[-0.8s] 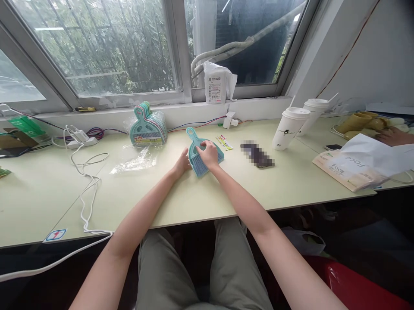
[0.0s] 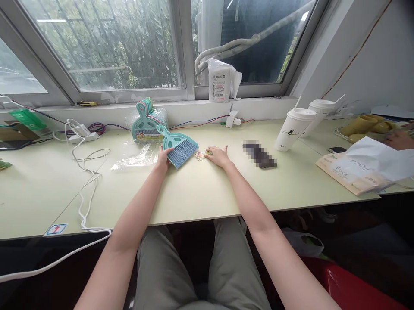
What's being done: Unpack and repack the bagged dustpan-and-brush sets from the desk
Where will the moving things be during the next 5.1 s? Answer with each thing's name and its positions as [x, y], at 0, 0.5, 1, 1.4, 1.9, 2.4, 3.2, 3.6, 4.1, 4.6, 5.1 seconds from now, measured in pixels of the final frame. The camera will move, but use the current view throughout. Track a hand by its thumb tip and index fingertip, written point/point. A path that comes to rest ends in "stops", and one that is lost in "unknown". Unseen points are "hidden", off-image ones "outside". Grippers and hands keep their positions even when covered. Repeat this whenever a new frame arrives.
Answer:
teal dustpan-and-brush set: [179, 146] [183, 146] [186, 142] [189, 145] [185, 151] [187, 140] [193, 135] [193, 135] [194, 136] [193, 129] [178, 136]
colorful label card: [204, 155] [193, 147] [193, 146] [194, 147] [189, 151] [192, 143] [196, 141] [195, 144] [196, 145] [196, 137] [180, 141]
clear plastic bag: [136, 158] [136, 158] [136, 158] [135, 159] [152, 143] [165, 139] [190, 132] [192, 134] [195, 133] [193, 128] [177, 134]
left hand: [173, 148]/[168, 142] [180, 145]/[180, 143] [185, 149]/[179, 137] [151, 152]/[149, 150] [163, 146]/[165, 148] unknown
right hand: [208, 153]/[206, 152] [192, 150]/[189, 142] [191, 147]/[195, 141] [196, 149]/[198, 144] [191, 154]/[193, 150] [192, 146]/[197, 143] [198, 143]/[201, 140] [208, 139]/[209, 141] [212, 136]/[209, 140] [201, 139]/[203, 136] [199, 146]/[201, 143]

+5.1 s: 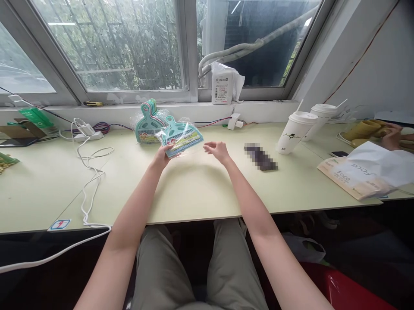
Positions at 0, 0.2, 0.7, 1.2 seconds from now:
teal dustpan-and-brush set: [180, 137] [183, 141] [193, 145] [171, 138]
colorful label card: [182, 142] [185, 145] [195, 152] [171, 147]
clear plastic bag: [180, 135] [183, 140] [192, 144] [171, 137]
left hand: [175, 146]/[175, 141] [174, 148]/[176, 143] [186, 155]/[189, 152] [158, 149]/[157, 146]
right hand: [201, 147]/[202, 145] [202, 148]/[200, 144] [205, 149]/[207, 142] [183, 147]/[188, 144]

